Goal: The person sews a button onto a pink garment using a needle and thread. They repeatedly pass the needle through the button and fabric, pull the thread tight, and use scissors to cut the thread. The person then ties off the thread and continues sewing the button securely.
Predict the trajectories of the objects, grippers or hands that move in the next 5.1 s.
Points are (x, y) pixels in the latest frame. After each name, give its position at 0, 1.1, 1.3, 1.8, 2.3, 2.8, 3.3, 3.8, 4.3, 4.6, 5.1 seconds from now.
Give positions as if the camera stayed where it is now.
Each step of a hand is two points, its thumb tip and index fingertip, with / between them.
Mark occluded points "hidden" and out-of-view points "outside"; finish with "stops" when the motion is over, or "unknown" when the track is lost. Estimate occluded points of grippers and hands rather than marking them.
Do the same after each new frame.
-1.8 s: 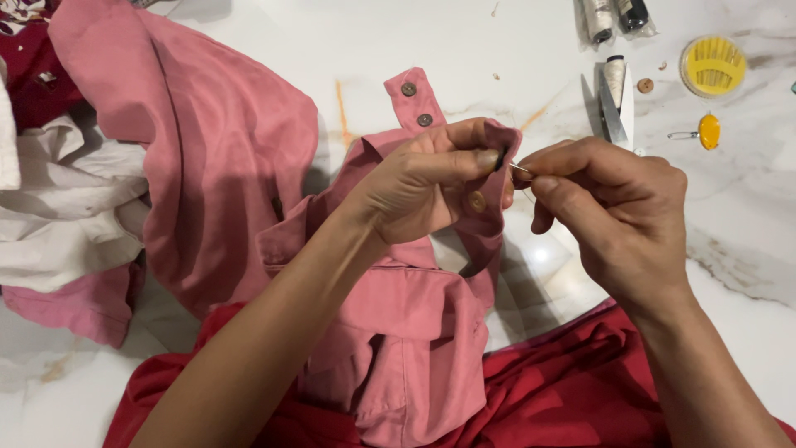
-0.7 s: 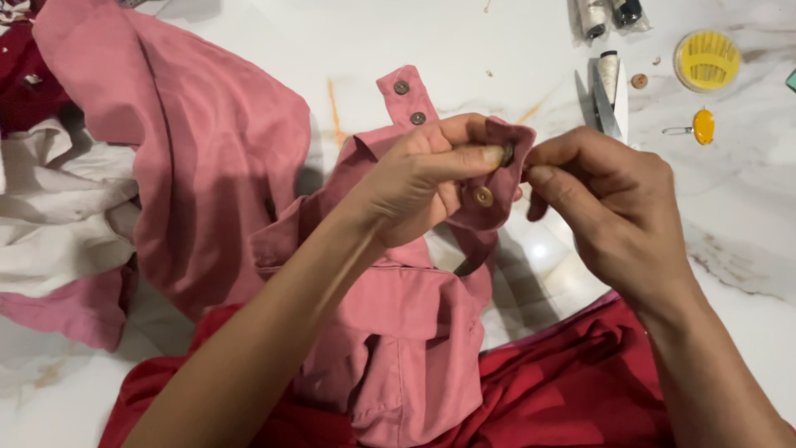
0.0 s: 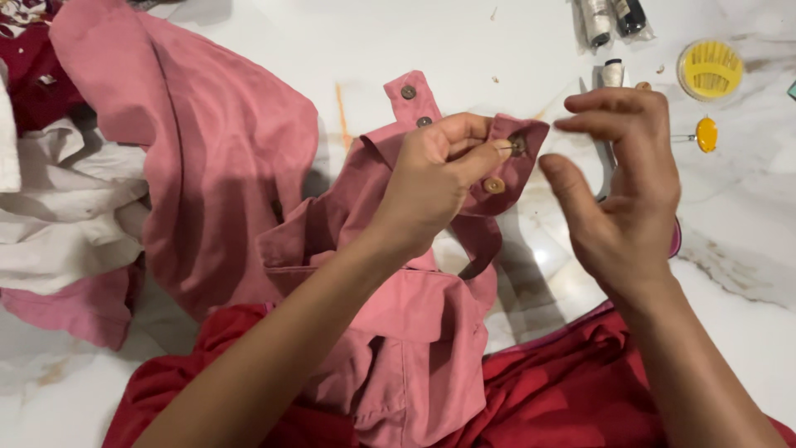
pink garment with straps: (338, 224) (339, 215) (341, 217) (345, 217) (344, 218) (352, 229) (354, 250) (354, 248) (361, 255) (355, 248) (351, 243)
sewing needle with thread: (507, 148) (554, 146) (537, 169) (520, 158) (530, 168) (543, 180) (550, 233) (598, 189) (642, 149) (629, 139) (608, 125)
dark brown button: (516, 146) (469, 135) (483, 136) (514, 140) (522, 165) (531, 192) (540, 223) (538, 239) (532, 220) (516, 194) (520, 182)
left hand: (504, 143)/(515, 141) (460, 135)/(459, 129) (473, 137)/(473, 129) (507, 139)/(507, 130) (515, 153)/(525, 136) (533, 158)/(542, 136) (524, 225)/(534, 204) (524, 244)/(529, 223) (515, 226)/(522, 205) (501, 199)/(507, 189) (506, 185)/(515, 169)
right hand: (540, 158)/(556, 132) (562, 156)/(559, 158) (547, 166)/(544, 167) (531, 168)/(529, 172) (540, 167)/(550, 161) (559, 186)/(580, 167) (581, 202)/(590, 192) (546, 232)/(528, 227) (635, 151)/(626, 161) (628, 148)/(624, 154) (614, 139)/(620, 142)

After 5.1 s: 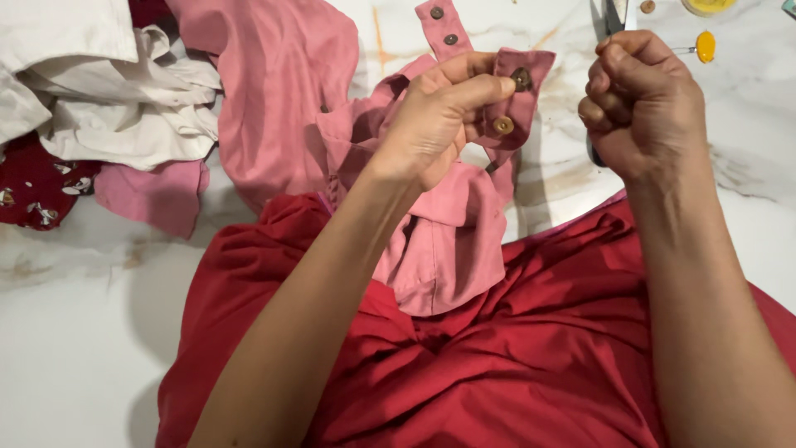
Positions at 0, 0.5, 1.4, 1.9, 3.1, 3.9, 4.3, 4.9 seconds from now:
sewing needle with thread: (608, 34) hidden hidden hidden (546, 70) (553, 67) (507, 101) (511, 103)
dark brown button: (520, 80) (519, 80) (525, 82) (527, 96) (495, 97) (472, 91) (499, 86) (508, 93)
left hand: (507, 81)/(517, 68) (508, 81)/(510, 71) (510, 83)/(517, 75) (511, 96)/(523, 86) (484, 94)/(491, 82) (463, 84)/(462, 81) (490, 88)/(492, 74) (499, 91)/(502, 78)
right hand: (613, 48)/(619, 50) (549, 92)/(545, 86) (546, 91)/(543, 85) (545, 102)/(540, 96) (552, 76)/(560, 68) (559, 88)/(557, 83) (519, 111)/(518, 114) (519, 110)/(518, 112)

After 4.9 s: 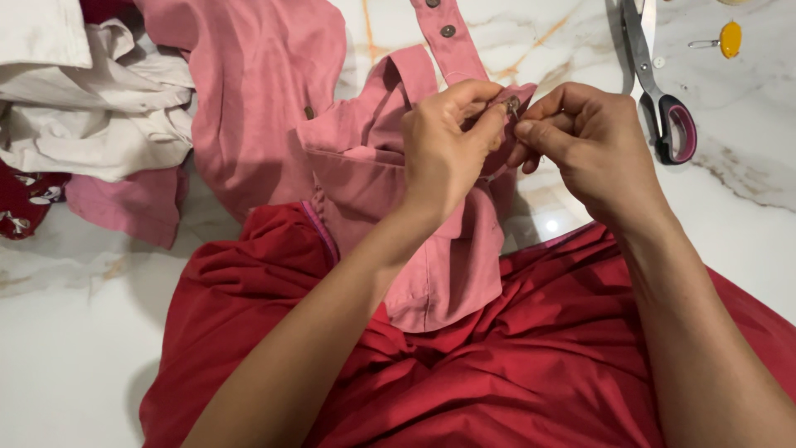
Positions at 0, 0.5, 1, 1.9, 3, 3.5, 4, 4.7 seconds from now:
dark brown button: (511, 106) (513, 110) (535, 114) (542, 122) (542, 117) (526, 101) (527, 102) (532, 106)
left hand: (501, 104)/(504, 89) (500, 102)/(509, 85) (521, 114)/(528, 100) (524, 122)/(536, 107) (521, 123)/(533, 105) (507, 101)/(519, 94) (511, 103)/(523, 92) (516, 107)/(524, 95)
right hand: (523, 124)/(522, 125) (531, 122)/(546, 100) (557, 92)/(557, 74) (610, 69)/(606, 76) (612, 70)/(610, 68) (550, 114)/(546, 109) stops

